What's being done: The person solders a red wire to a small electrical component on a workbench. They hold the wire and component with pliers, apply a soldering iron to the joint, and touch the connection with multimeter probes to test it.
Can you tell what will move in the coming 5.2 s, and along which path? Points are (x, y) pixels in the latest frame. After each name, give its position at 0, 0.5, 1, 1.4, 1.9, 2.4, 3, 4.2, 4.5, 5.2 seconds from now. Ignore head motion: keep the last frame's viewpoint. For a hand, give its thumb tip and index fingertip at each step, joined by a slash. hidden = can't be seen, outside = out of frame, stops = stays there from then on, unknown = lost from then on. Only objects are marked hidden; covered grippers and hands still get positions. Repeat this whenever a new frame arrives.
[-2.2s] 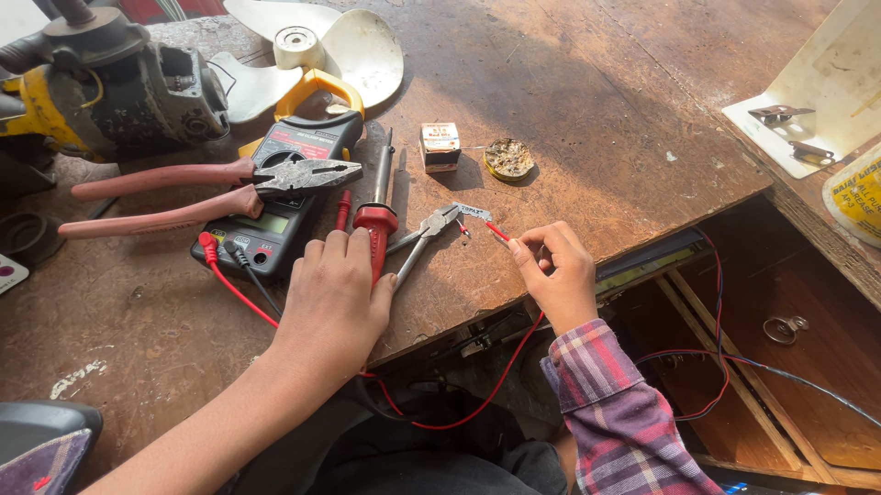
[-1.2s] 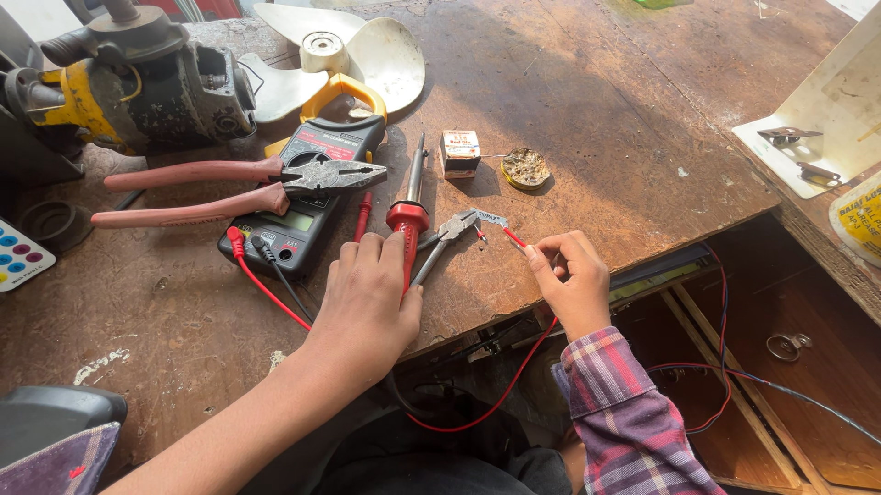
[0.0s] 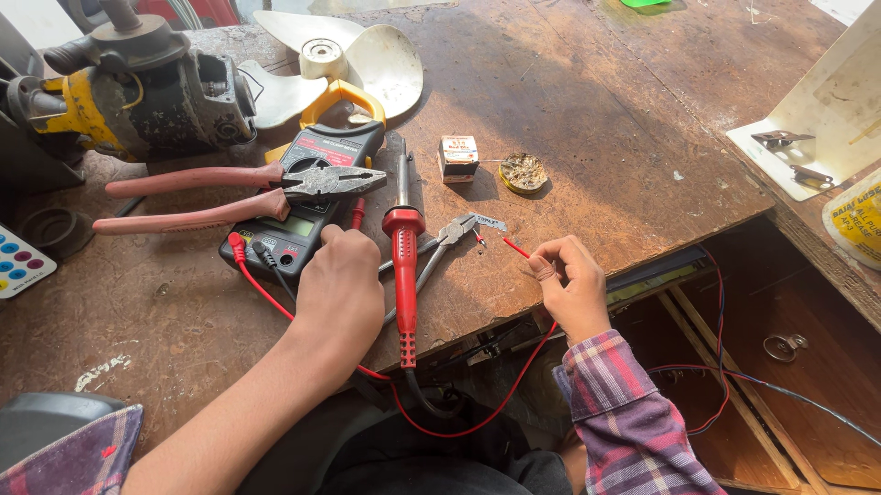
red probe handle sleeve: (358, 214) (478, 154) (495, 166) (503, 174) (498, 173) (518, 195) (517, 194) (544, 220) (526, 221) (515, 219)
left hand: (359, 276)/(360, 266) (484, 201)/(462, 207) (511, 180)/(501, 193) (519, 184)/(510, 196) (514, 183)/(500, 192) (530, 202)/(516, 211) (531, 206)/(519, 209) (548, 245)/(540, 239) (537, 242)/(530, 238) (528, 239)/(516, 241)
right hand: (532, 257)/(541, 261) (545, 255)/(544, 259) (548, 252)/(547, 256) (545, 251)/(546, 256) (548, 248)/(546, 250) (543, 251)/(544, 252) (546, 260)/(578, 213) (545, 265)/(566, 217) (542, 273)/(559, 223) (544, 270)/(541, 270)

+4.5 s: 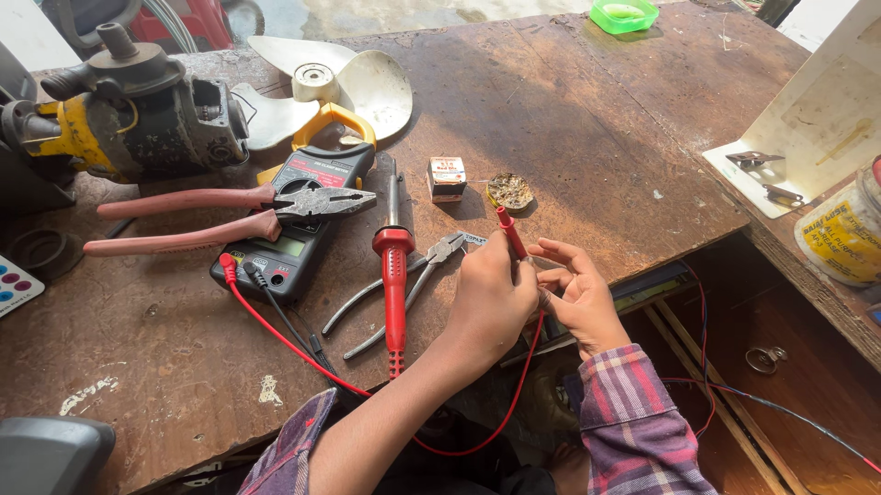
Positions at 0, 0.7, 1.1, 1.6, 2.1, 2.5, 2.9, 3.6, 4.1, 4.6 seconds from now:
red probe handle sleeve: (513, 239) (503, 238) (483, 232) (488, 228) (495, 247) (501, 249) (504, 250) (523, 276) (534, 301) hidden
red multimeter lead wire: (461, 452) (461, 443) (467, 436) (471, 423) (472, 422) (473, 425) (475, 425) (474, 454) (474, 473) (489, 475)
left hand: (524, 260)/(517, 256) (516, 258)/(504, 259) (500, 241)/(493, 251) (503, 239)/(494, 249) (511, 258)/(501, 269) (518, 259)/(505, 267) (520, 261)/(510, 265) (537, 290)/(532, 289) (547, 331)/(533, 336) (456, 306)/(429, 307)
right hand: (531, 290)/(546, 241) (532, 286)/(530, 286) (524, 285)/(524, 283) (528, 268)/(526, 258) (531, 284)/(528, 251) (529, 290)/(535, 241) (533, 294)/(530, 248) (551, 257)/(521, 255) (529, 268)/(512, 272) (508, 282)/(505, 293)

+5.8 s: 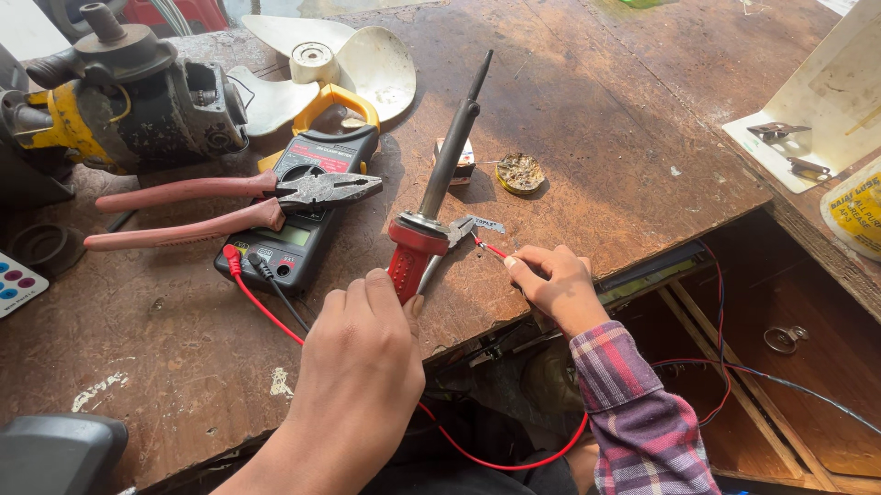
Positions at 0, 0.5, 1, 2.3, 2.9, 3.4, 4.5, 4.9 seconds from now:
red-handled soldering iron: (417, 238) (413, 230) (381, 268) (383, 304) (387, 312) (384, 312) (393, 307) (394, 310)
red multimeter lead wire: (502, 467) (457, 490) (463, 488) (458, 492) (460, 494) (460, 494) (465, 489) (465, 486)
left hand: (411, 310)/(387, 292) (385, 303)/(374, 278) (335, 333)/(344, 288) (314, 385)/(343, 326) (320, 390)/(346, 327) (320, 385)/(346, 331) (324, 387)/(355, 315) (323, 390)/(356, 316)
right hand: (509, 264)/(512, 267) (506, 266)/(504, 287) stops

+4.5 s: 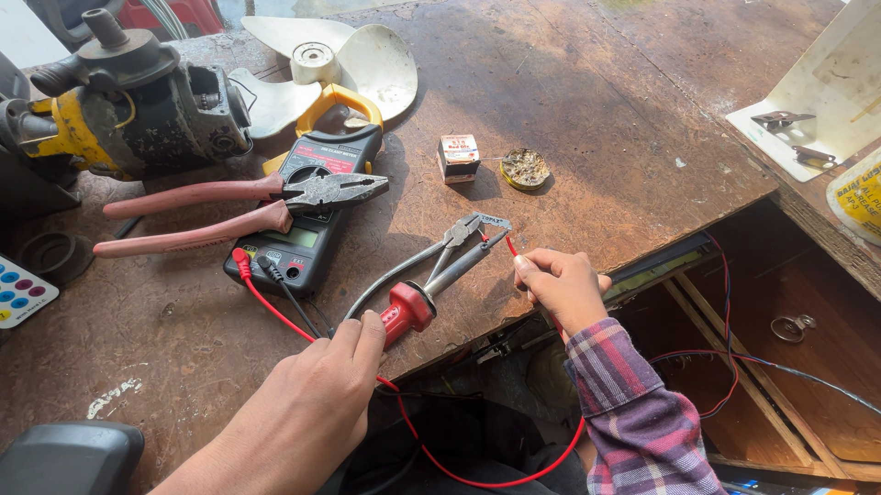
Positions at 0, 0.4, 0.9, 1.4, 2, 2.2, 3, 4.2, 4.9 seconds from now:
red-handled soldering iron: (410, 305) (411, 308) (399, 303) (391, 309) (398, 310) (399, 311) (392, 279) (395, 294) (399, 288)
red probe handle sleeve: (559, 327) (559, 328) (556, 326) (555, 320) (553, 313) stops
left hand: (345, 386)/(373, 313) (344, 389)/(375, 315) (334, 392)/(363, 317) (327, 396)/(354, 319) (336, 396)/(364, 319) (336, 394)/(365, 319) (335, 359)/(346, 312) (356, 336)/(343, 323) (352, 337)/(341, 320)

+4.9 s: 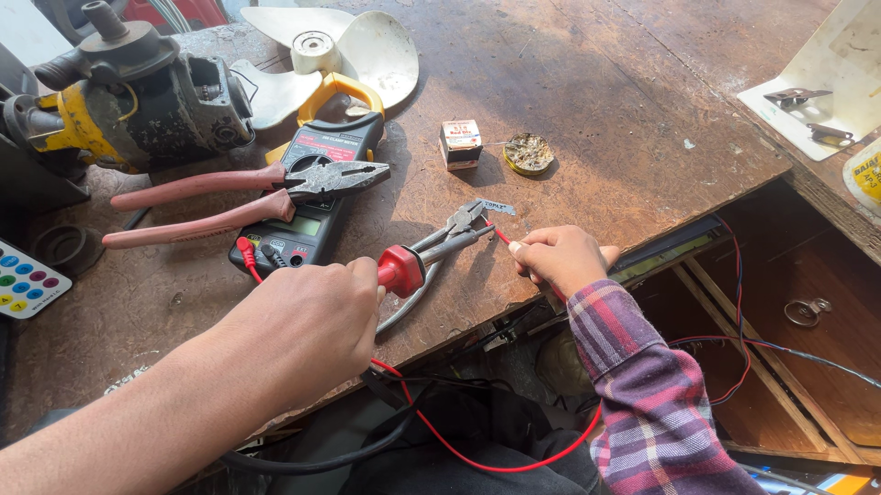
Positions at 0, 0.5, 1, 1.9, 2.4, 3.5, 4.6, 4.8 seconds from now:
red-handled soldering iron: (401, 269) (402, 268) (404, 266) (401, 265) (404, 268) (406, 255) (429, 212) (421, 214)
red multimeter lead wire: (496, 469) (496, 469) (499, 468) (496, 468) (496, 468) (500, 468) (510, 456) (509, 458)
left hand: (355, 317)/(344, 301) (360, 316)/(349, 297) (363, 310)/(352, 296) (359, 311)/(346, 296) (364, 311)/(351, 298) (359, 300)/(345, 284) (407, 267)/(394, 251) (400, 270)/(387, 252)

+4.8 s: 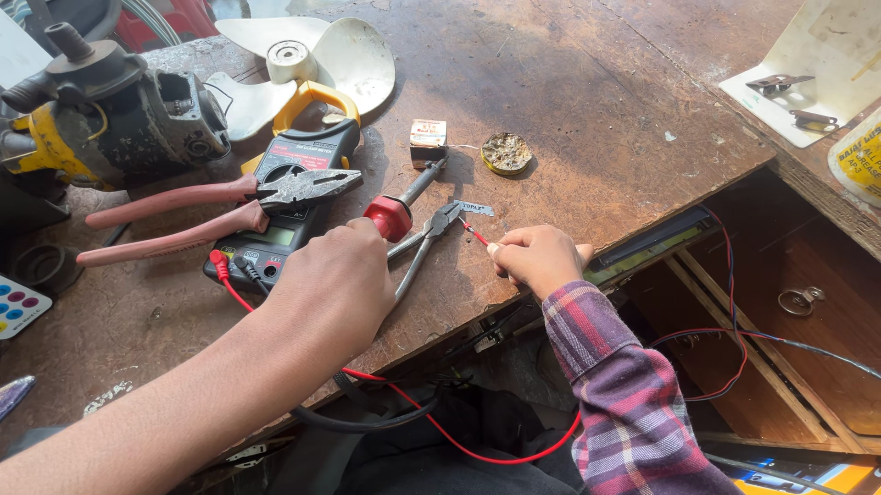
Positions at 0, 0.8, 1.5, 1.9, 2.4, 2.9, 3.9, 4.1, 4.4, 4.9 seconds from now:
left hand: (368, 275)/(356, 258) (375, 279)/(354, 259) (379, 282)/(359, 259) (380, 280)/(360, 258) (379, 281)/(359, 259) (378, 282)/(360, 261) (374, 303)/(381, 263) (372, 307)/(381, 273) (372, 301)/(380, 280) (371, 295)/(375, 280)

